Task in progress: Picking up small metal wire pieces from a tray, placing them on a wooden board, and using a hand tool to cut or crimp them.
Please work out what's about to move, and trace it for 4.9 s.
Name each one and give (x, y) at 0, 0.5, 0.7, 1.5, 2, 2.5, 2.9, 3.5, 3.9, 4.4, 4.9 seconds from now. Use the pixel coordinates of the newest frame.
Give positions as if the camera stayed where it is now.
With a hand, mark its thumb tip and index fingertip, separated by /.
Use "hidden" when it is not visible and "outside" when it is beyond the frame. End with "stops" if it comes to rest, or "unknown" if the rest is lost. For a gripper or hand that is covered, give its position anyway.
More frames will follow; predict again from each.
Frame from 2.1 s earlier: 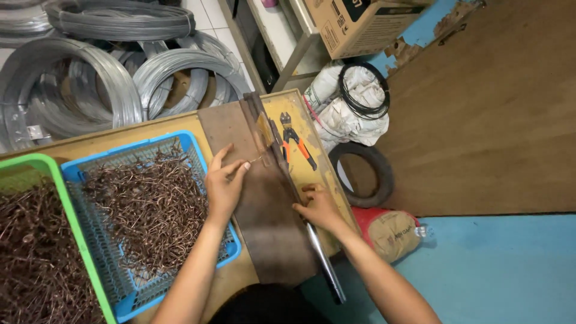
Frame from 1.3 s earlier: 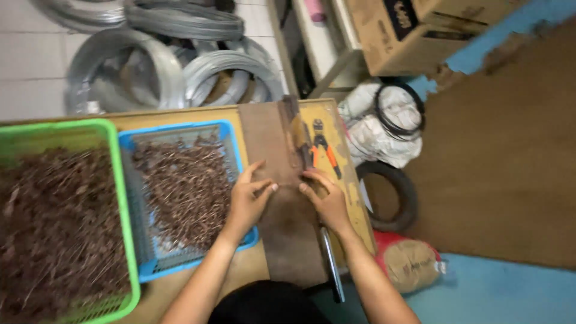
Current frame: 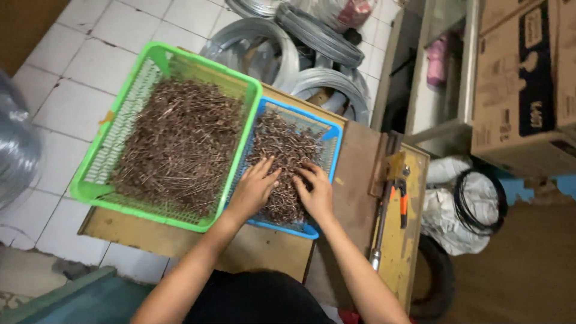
metal press lever: (380, 225) (380, 225) (380, 225) (380, 225) (380, 225) (380, 225) (378, 231) (406, 234) (420, 229) (415, 232) (411, 233)
small copper wire piece: hidden hidden hidden (216, 160) (281, 179) (347, 180) (369, 177) (371, 170) (379, 172) (380, 172) (389, 175)
left hand: (277, 182)/(282, 170) (182, 172)/(177, 163) (181, 179)/(173, 167) (197, 177)/(190, 164) (272, 183)/(277, 178) (336, 179)/(337, 175) (362, 173)/(360, 172) (365, 170)/(363, 167) (373, 170)/(372, 170) (376, 170)/(374, 169) (384, 173)/(385, 171)
right hand: (294, 178)/(297, 170) (209, 172)/(205, 163) (198, 168)/(193, 159) (219, 156)/(224, 142) (290, 174)/(292, 166) (354, 189)/(364, 181) (372, 240)/(376, 245) (404, 239)/(398, 243) (419, 239)/(414, 244) (414, 240)/(409, 249) (409, 241)/(406, 251)

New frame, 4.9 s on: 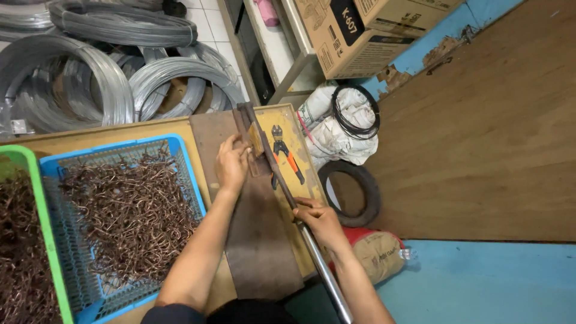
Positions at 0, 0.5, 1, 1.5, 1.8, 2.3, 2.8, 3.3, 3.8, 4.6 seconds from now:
metal press lever: (291, 202) (281, 205) (280, 199) (279, 197) (279, 197) (277, 195) (276, 193) (275, 193) (276, 194) (297, 189)
left hand: (248, 151)/(249, 148) (250, 150)/(250, 147) (250, 148)/(251, 144) (251, 150)/(250, 145) (251, 148)/(250, 144) (253, 148)/(254, 148) (252, 145)/(253, 143) (248, 144)/(258, 137) (250, 145)/(256, 142) (252, 152)/(252, 148)
right hand: (293, 210)/(296, 219) (283, 218)/(281, 222) (286, 202)/(271, 238) (282, 203)/(284, 237) (281, 208)/(283, 237) (283, 208)/(282, 219) (282, 207)/(284, 235) (281, 206)/(284, 233) (283, 207)/(284, 232) (293, 199)/(301, 204)

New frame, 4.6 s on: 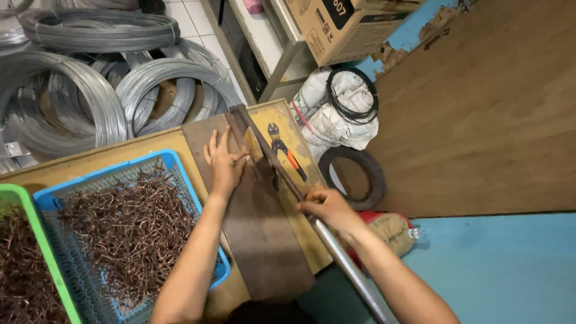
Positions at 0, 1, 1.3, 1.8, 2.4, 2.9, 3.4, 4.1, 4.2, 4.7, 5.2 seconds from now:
metal press lever: (300, 198) (288, 208) (284, 210) (280, 210) (280, 210) (280, 210) (280, 210) (280, 210) (280, 210) (286, 210) (287, 210)
small copper wire piece: (253, 157) (243, 193) (226, 209) (191, 265) hidden hidden hidden hidden hidden hidden hidden
small copper wire piece: hidden hidden hidden hidden hidden hidden (0, 319) (178, 240) (197, 227) (238, 177) (239, 166)
left hand: (250, 158)/(250, 154) (237, 200)/(235, 195) (220, 218)/(218, 212) (182, 282)/(179, 277) (118, 283)/(117, 274) outside outside (168, 255)/(167, 250) (188, 241)/(187, 234) (229, 183)/(228, 180) (231, 170)/(230, 168)
right hand: (297, 206)/(305, 211) (288, 223)/(296, 221) (286, 224)/(294, 220) (199, 253)/(197, 242) (127, 233)/(123, 228) outside/(1, 303) outside/(6, 295) (187, 227)/(189, 222) (207, 218)/(209, 213) (282, 221)/(292, 218) (284, 225)/(293, 224)

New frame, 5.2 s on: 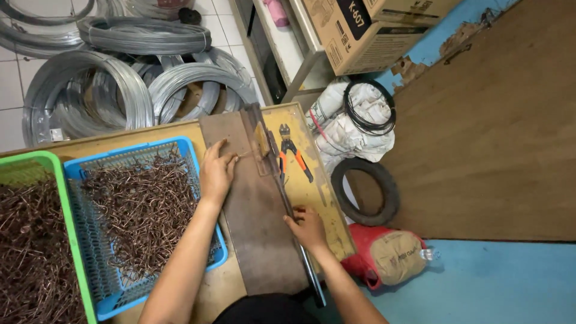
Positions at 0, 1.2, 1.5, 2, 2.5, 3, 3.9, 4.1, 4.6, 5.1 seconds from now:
metal press lever: (286, 202) (297, 198) (290, 202) (288, 199) (286, 197) (284, 194) (287, 198) (286, 197) (288, 201) (301, 187)
small copper wire piece: (244, 156) (263, 147) (263, 149) (264, 146) (264, 146) (260, 145) (259, 146) (260, 146) (261, 148) (264, 154)
left hand: (236, 158)/(236, 157) (258, 149)/(256, 146) (258, 150)/(257, 146) (258, 146)/(258, 144) (261, 147)/(259, 143) (260, 145)/(260, 139) (260, 146)/(258, 143) (260, 146)/(258, 141) (261, 150)/(259, 146) (262, 157)/(261, 152)
right hand: (282, 217)/(292, 218) (293, 208)/(299, 217) (288, 214)/(294, 221) (293, 210)/(278, 234) (289, 197)/(291, 227) (285, 203)/(286, 234) (288, 204)/(288, 235) (287, 202)/(288, 235) (286, 218)/(297, 219) (298, 196)/(311, 201)

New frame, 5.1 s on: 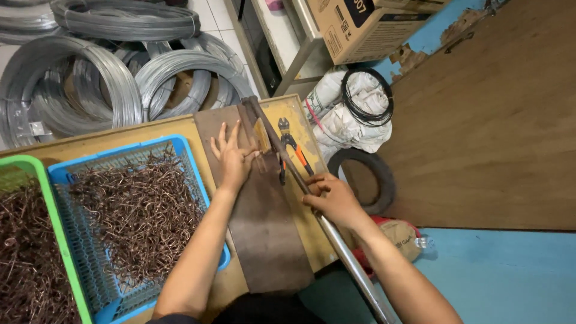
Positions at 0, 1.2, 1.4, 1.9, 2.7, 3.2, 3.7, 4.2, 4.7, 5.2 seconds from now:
metal press lever: (304, 190) (292, 201) (288, 201) (281, 200) (281, 200) (281, 200) (281, 200) (281, 200) (285, 202) (286, 201)
small copper wire piece: (262, 152) (252, 171) (246, 178) (233, 214) hidden hidden hidden hidden hidden hidden
small copper wire piece: hidden hidden hidden hidden hidden hidden (19, 278) (100, 247) (226, 174) (246, 151)
left hand: (260, 155)/(259, 150) (245, 177)/(244, 173) (240, 182)/(238, 178) (227, 221)/(226, 216) (116, 242)/(113, 231) outside/(27, 319) outside (93, 258)/(92, 252) (212, 182)/(214, 178) (234, 158)/(235, 156)
right hand: (301, 199)/(314, 204) (291, 215)/(303, 216) (287, 218)/(298, 216) (243, 209)/(244, 196) (138, 222)/(128, 213) (28, 270)/(9, 266) (11, 271)/(23, 259) (106, 228)/(116, 221) (278, 206)/(292, 193) (285, 216)/(295, 216)

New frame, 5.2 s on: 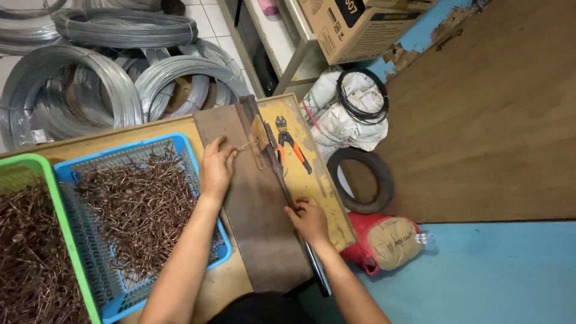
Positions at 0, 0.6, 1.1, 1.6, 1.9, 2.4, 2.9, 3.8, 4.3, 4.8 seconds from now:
metal press lever: (286, 193) (302, 185) (302, 182) (301, 189) (299, 190) (293, 191) (291, 195) (286, 186) stops
small copper wire piece: (246, 146) (248, 144) (250, 144) (256, 144) (259, 143) (259, 145) (261, 145) (260, 141) stops
left hand: (234, 152)/(235, 151) (239, 152)/(239, 151) (244, 147)/(245, 145) (250, 148)/(248, 145) (254, 147)/(253, 145) (257, 146)/(257, 144) (257, 146)/(256, 143) (255, 144)/(255, 140) stops
right hand: (285, 209)/(295, 209) (299, 196)/(311, 199) (299, 193)/(309, 198) (295, 197)/(305, 202) (294, 201)/(305, 204) (292, 205)/(300, 208) (289, 208)/(298, 212) (289, 185)/(293, 217) (290, 186)/(292, 218) (288, 193)/(288, 223)

